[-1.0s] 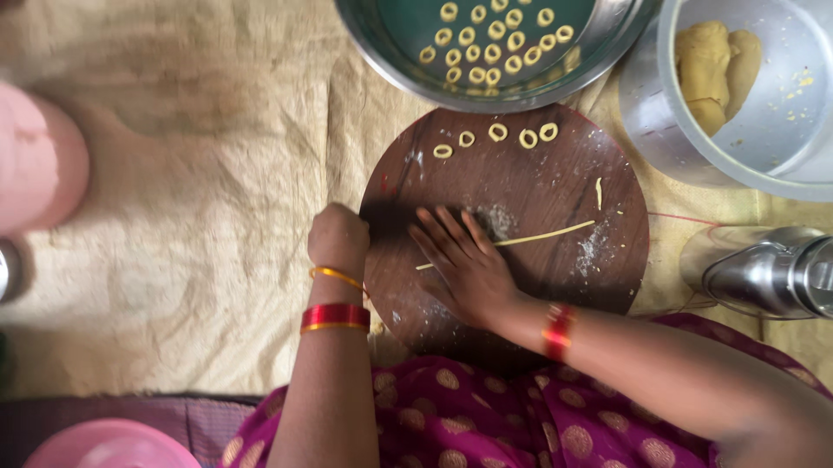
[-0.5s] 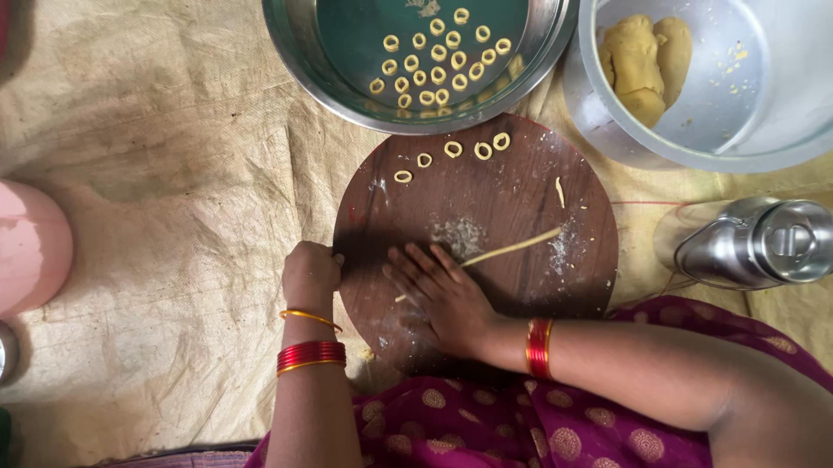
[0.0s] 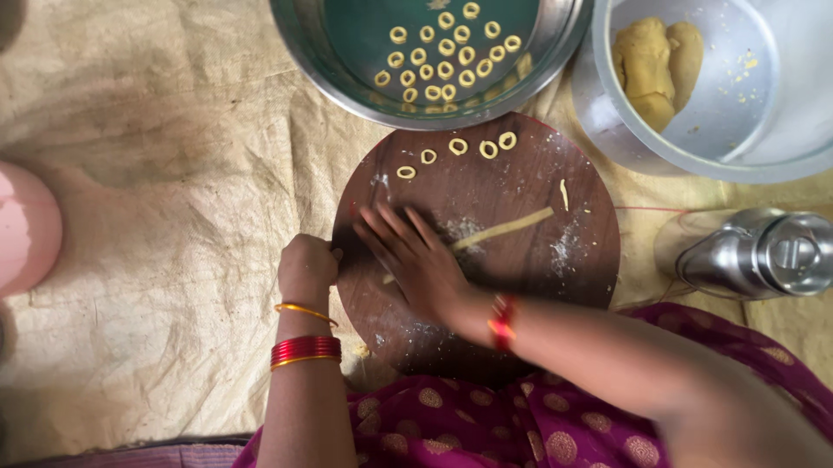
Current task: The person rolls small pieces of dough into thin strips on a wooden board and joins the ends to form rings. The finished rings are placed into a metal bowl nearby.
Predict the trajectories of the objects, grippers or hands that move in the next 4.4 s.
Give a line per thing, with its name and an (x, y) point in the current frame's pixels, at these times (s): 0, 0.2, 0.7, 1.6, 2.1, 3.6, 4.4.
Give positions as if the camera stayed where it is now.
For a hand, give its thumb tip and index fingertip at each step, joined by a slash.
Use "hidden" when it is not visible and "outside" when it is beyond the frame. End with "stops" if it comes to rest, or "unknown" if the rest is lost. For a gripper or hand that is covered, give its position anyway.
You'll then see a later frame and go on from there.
long thin dough strip: (469, 241) (474, 259) (467, 265) (448, 264) (458, 270) (469, 284) (470, 275)
right hand: (375, 284)/(365, 225) (384, 301)/(375, 248) (376, 318)/(361, 271) (412, 277)/(405, 221) (414, 305)/(416, 236) (462, 312)/(453, 251) (496, 282)/(488, 224)

